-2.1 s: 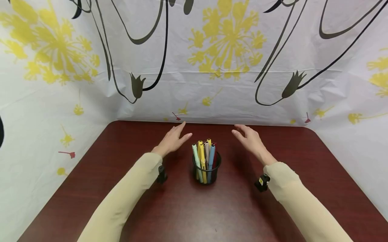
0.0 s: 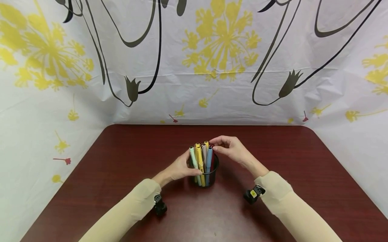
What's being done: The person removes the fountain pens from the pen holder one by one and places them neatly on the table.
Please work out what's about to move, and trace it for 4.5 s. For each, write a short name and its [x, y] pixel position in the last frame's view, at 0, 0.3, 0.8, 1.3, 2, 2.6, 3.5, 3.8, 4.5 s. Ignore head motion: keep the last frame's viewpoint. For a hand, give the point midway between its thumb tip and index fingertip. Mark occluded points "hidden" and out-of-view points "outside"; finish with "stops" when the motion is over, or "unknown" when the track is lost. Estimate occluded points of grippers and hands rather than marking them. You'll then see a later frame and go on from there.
dark red fountain pen: [213, 163] [213, 163] [213, 161] [214, 157] [221, 147] [235, 132] [239, 136] [238, 136] [234, 136]
right hand: [215, 145] [215, 146] [215, 146] [218, 142] [233, 128] [255, 119] [258, 130] [256, 132] [254, 134]

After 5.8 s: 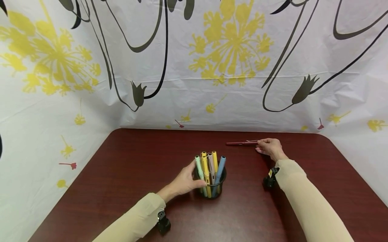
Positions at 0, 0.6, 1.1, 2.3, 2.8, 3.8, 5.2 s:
right hand: [261, 142] [261, 142] [260, 142] [261, 142] [261, 143] [264, 141] [228, 161]

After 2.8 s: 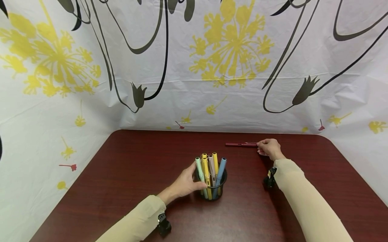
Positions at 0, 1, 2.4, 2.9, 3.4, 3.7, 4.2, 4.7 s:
blue fountain pen: [219, 175] [219, 175] [219, 175] [219, 176] [220, 176] [221, 174] [232, 155] [248, 145]
right hand: [262, 144] [265, 142] [228, 163] [225, 161] [226, 161] [228, 160] [250, 139] [271, 137]

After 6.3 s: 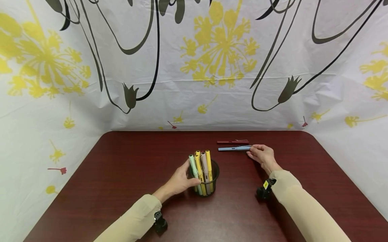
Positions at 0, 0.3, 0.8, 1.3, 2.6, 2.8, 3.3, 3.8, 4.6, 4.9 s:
right hand: [255, 147] [254, 147] [254, 148] [254, 148] [254, 149] [254, 149] [253, 142] [225, 145] [210, 153] [210, 153]

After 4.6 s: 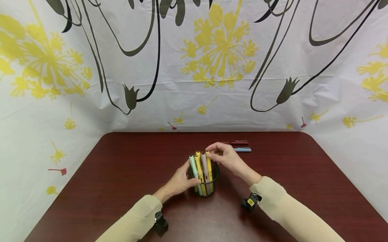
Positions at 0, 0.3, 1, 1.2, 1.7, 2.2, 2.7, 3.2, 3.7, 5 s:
yellow fountain pen: [209, 169] [209, 169] [213, 167] [215, 163] [228, 149] [236, 147] [236, 153] [236, 156] stops
right hand: [210, 153] [210, 153] [216, 150] [221, 145] [247, 134] [257, 138] [257, 148] [256, 152] [255, 156] [256, 158]

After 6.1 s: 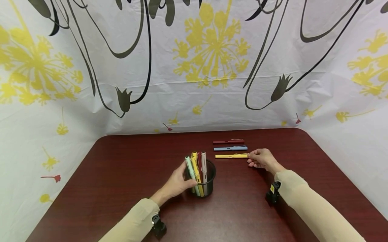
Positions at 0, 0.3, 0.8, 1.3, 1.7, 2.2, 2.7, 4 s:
right hand: [252, 156] [251, 155] [251, 155] [253, 153] [248, 148] [224, 148] [211, 152] [207, 155]

